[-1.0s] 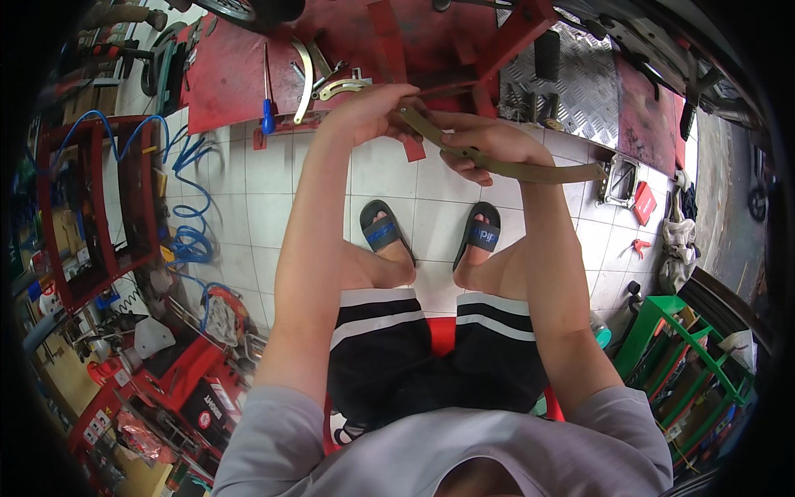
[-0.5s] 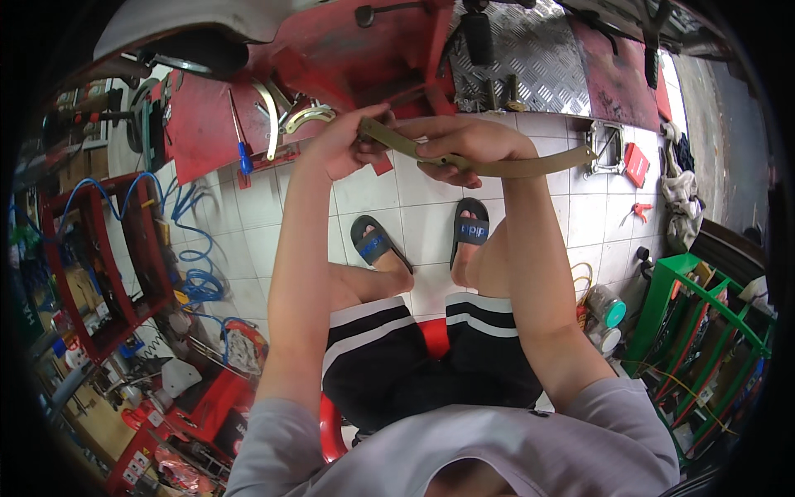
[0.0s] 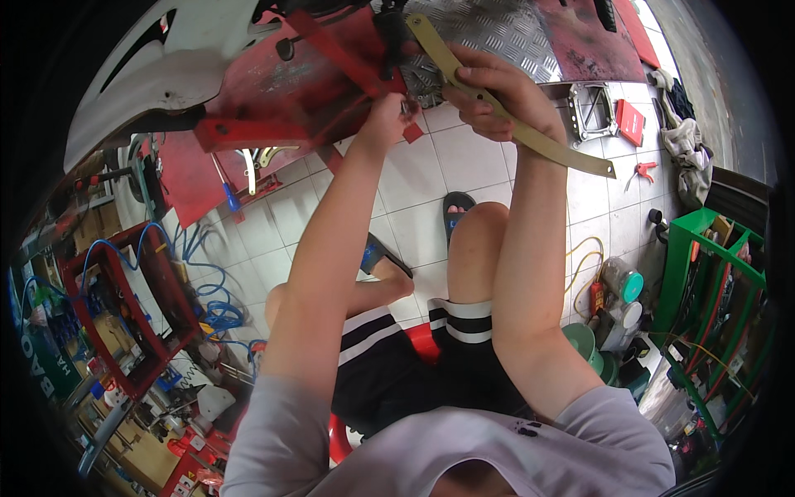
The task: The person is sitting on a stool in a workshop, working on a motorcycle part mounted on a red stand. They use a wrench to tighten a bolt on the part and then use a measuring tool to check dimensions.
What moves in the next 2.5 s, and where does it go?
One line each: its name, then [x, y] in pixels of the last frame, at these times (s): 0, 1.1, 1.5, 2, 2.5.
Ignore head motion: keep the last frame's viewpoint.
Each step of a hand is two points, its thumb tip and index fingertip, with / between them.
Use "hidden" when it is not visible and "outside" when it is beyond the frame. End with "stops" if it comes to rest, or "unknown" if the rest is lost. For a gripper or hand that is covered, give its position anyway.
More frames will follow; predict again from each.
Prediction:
long curved brass-colored metal bar: [497, 112] [413, 155] [372, 264] [382, 216] [387, 134]
left hand: [403, 92]/[414, 96] [372, 289]/[412, 269] [384, 317]/[412, 308] [398, 285]/[392, 263] [368, 203]/[363, 196]
right hand: [461, 68]/[416, 53] [372, 111]/[359, 114] [362, 168]/[350, 172] [342, 212]/[340, 216] [367, 101]/[366, 118]

